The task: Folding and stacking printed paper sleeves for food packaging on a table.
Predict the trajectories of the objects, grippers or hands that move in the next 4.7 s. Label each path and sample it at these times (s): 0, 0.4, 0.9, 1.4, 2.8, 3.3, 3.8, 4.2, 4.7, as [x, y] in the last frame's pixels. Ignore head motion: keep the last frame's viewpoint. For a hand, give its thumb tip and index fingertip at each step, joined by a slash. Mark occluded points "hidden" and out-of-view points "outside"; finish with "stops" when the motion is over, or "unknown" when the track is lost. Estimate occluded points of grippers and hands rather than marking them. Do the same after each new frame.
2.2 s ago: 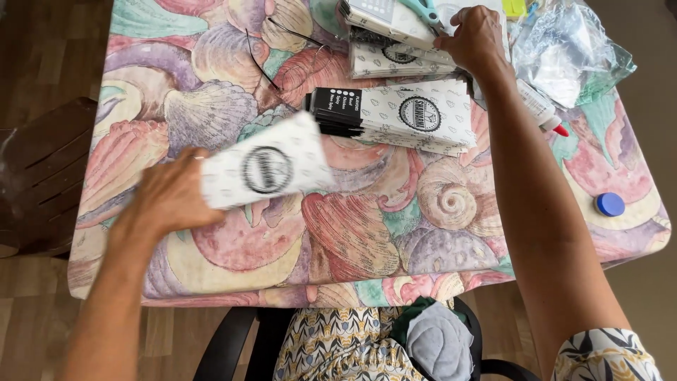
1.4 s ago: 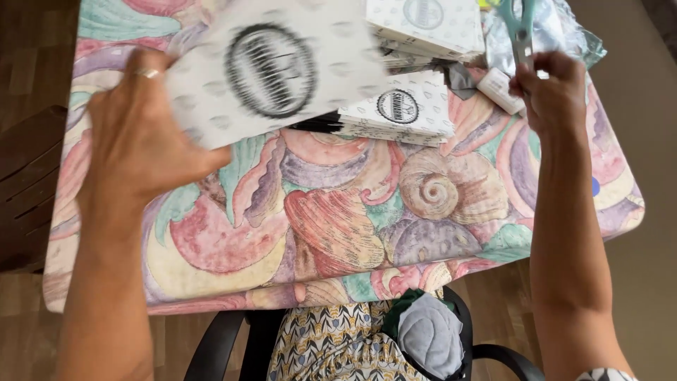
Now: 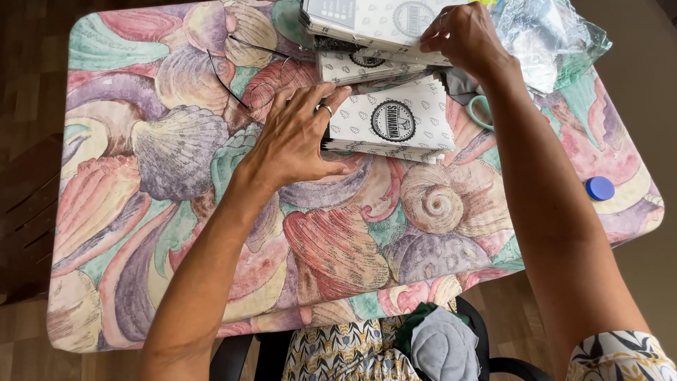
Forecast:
printed paper sleeve sheet: [386, 19] [384, 20] [373, 14] hidden outside [444, 49] [537, 154] hidden hidden
left hand: [352, 174]/[346, 87] [342, 179]/[332, 101] [325, 169]/[319, 108] [347, 79]/[339, 65] [388, 37]/[383, 52] [392, 44]/[389, 38] [398, 42]/[397, 22] [392, 167]/[389, 142] [370, 202]/[363, 192]
right hand: [420, 44]/[421, 41] [433, 28]/[437, 45] [439, 7]/[438, 21] unknown

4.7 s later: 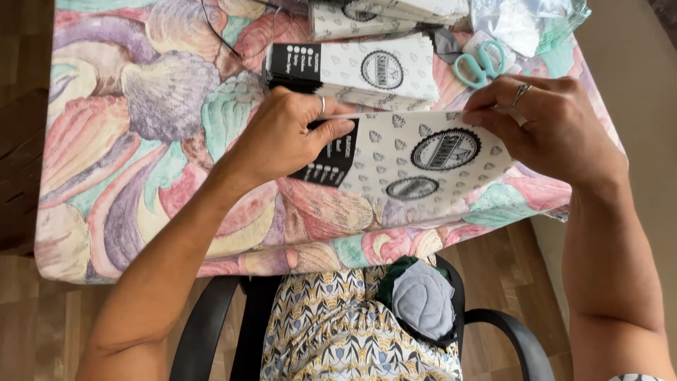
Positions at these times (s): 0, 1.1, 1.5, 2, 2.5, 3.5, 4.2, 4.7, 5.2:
printed paper sleeve sheet: [410, 159] [376, 175] [373, 179] [372, 180] [371, 178] [371, 173] [373, 173] stops
left hand: [353, 128]/[347, 120] [323, 234]/[326, 230] [322, 239]/[325, 237] [321, 243]/[321, 238] [317, 239]/[313, 237] [317, 229]/[309, 237] [331, 254]/[340, 240] [365, 267]/[361, 232] [376, 266]/[369, 231]
right hand: [468, 112]/[475, 113] [423, 223]/[413, 221] [410, 228]/[413, 222] [360, 237]/[360, 237] [358, 231]/[360, 232] [355, 221]/[359, 223] [358, 222]/[365, 223] [382, 220]/[386, 221] [383, 220]/[385, 218]

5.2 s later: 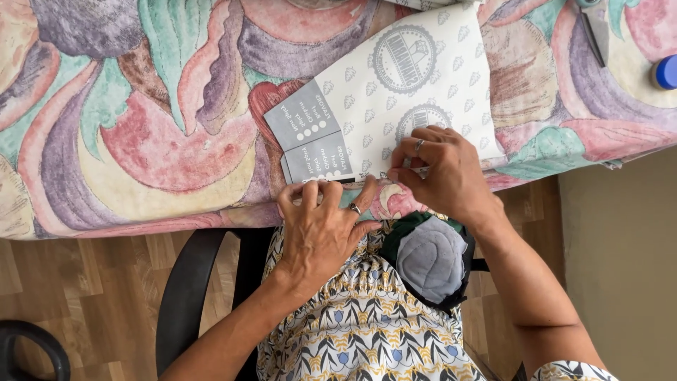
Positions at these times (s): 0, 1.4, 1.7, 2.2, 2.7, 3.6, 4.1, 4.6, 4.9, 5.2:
blue bottle cap: [667, 72] [667, 72] [667, 72] [667, 72] [667, 72] [431, 169] [448, 166] [496, 162] [448, 172] [379, 179]
left hand: [381, 227]/[374, 183] [366, 202]/[384, 163] [360, 193]/[410, 161] [361, 196]/[412, 164] [351, 183]/[421, 165] [360, 193]/[419, 166] [364, 201]/[394, 162] [364, 204]/[408, 167] [340, 200]/[379, 169] [345, 205]/[360, 177]
right hand: [393, 169]/[395, 168] [440, 162]/[446, 161] [436, 164]/[445, 159] [456, 158]/[466, 157] [613, 84]/[641, 72] [422, 186]/[423, 160] [435, 180]/[435, 162] [467, 177]/[471, 158] [430, 186]/[432, 167] [368, 197]/[367, 170]

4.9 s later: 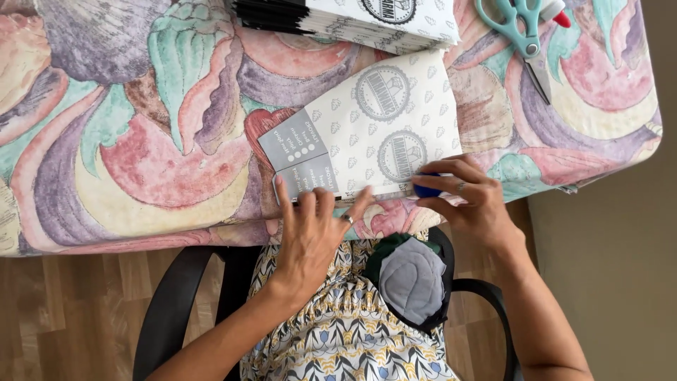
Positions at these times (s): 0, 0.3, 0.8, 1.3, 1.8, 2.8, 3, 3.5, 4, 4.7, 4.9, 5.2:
printed paper sleeve sheet: [368, 129] [370, 126] [369, 131] [371, 132] [369, 133] [374, 133] [374, 132] [389, 139] [382, 162] stops
blue bottle cap: [427, 185] [366, 192] [330, 199] hidden hidden [215, 174] stops
left hand: [329, 215]/[366, 185] [334, 221]/[348, 193] [354, 230]/[343, 192] [339, 204]/[337, 190] [330, 200]/[329, 191] [313, 124]/[306, 100] [331, 108]/[326, 93] [350, 122]/[346, 128] [367, 197]/[366, 194] [359, 198]/[363, 193] [356, 198]/[361, 193] [351, 200]/[357, 195]
right hand: [412, 200]/[414, 182] [356, 209]/[355, 184] [335, 207]/[339, 168] [371, 194]/[371, 190] [371, 196]/[369, 190] [378, 205]/[373, 191] [385, 207]/[375, 193] [380, 205]/[376, 195] [383, 209]/[375, 198] [416, 189]/[411, 187] [421, 195]/[410, 192] [423, 194]/[409, 191]

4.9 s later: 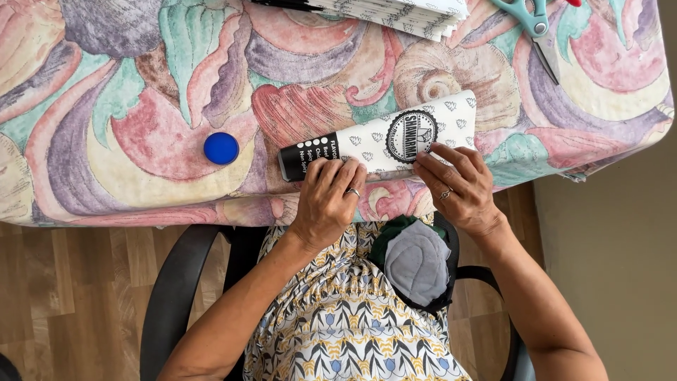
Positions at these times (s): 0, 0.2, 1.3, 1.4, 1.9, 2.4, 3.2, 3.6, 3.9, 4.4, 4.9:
printed paper sleeve sheet: [384, 142] [382, 143] [380, 141] [380, 141] [382, 144] [381, 142] [383, 144] [383, 143] [400, 139] [390, 148] [397, 138]
blue bottle cap: [221, 148] [221, 148] [221, 148] [221, 148] [221, 148] [221, 148] [221, 148] [221, 148] [221, 148] [349, 137] [297, 144]
left hand: [359, 175]/[363, 169] [354, 177]/[359, 171] [339, 178]/[341, 176] [338, 178]/[337, 180] [352, 185]/[351, 188] [369, 176]/[357, 170] [368, 183]/[373, 161] [377, 190]/[390, 158] [375, 205]/[392, 170] [374, 200]/[394, 162] [371, 198]/[391, 165]
right hand: [423, 171]/[412, 169] [425, 171]/[411, 168] [418, 165]/[414, 161] [419, 165]/[414, 161] [437, 171]/[434, 166] [433, 169]/[432, 161] [443, 168]/[428, 165] [417, 174]/[420, 163] [235, 179]/[235, 156] [337, 149]/[329, 140] [290, 153]/[283, 146]

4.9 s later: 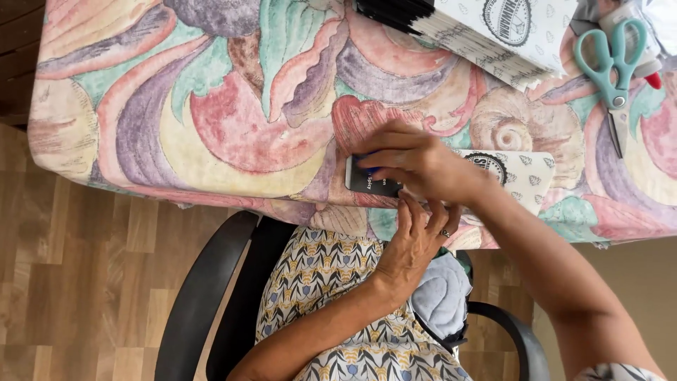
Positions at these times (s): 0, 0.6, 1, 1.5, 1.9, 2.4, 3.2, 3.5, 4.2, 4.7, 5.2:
printed paper sleeve sheet: [460, 178] [443, 181] [443, 178] [441, 183] [438, 188] [449, 179] [440, 180] stops
blue bottle cap: [367, 164] [403, 166] [550, 150] [511, 160] [485, 160] [384, 174] [530, 217] [542, 180] [564, 153] [564, 153] [557, 149]
left hand: [417, 228]/[449, 203] [430, 221]/[455, 197] [428, 221]/[455, 197] [428, 226]/[453, 200] [418, 236]/[452, 206] [427, 234]/[450, 208] [425, 237]/[458, 204] [427, 230]/[452, 201] [422, 218]/[441, 200] [430, 218]/[437, 213] [435, 211]/[440, 205]
right hand: [372, 178]/[364, 168] [401, 179]/[394, 163] [535, 160]/[540, 144] [504, 171]/[503, 155] [480, 171]/[475, 157] [382, 186]/[370, 174] [512, 228]/[512, 211] [531, 189]/[532, 175] [515, 224]/[511, 222] [509, 222]/[510, 221] [546, 157]/[556, 148]

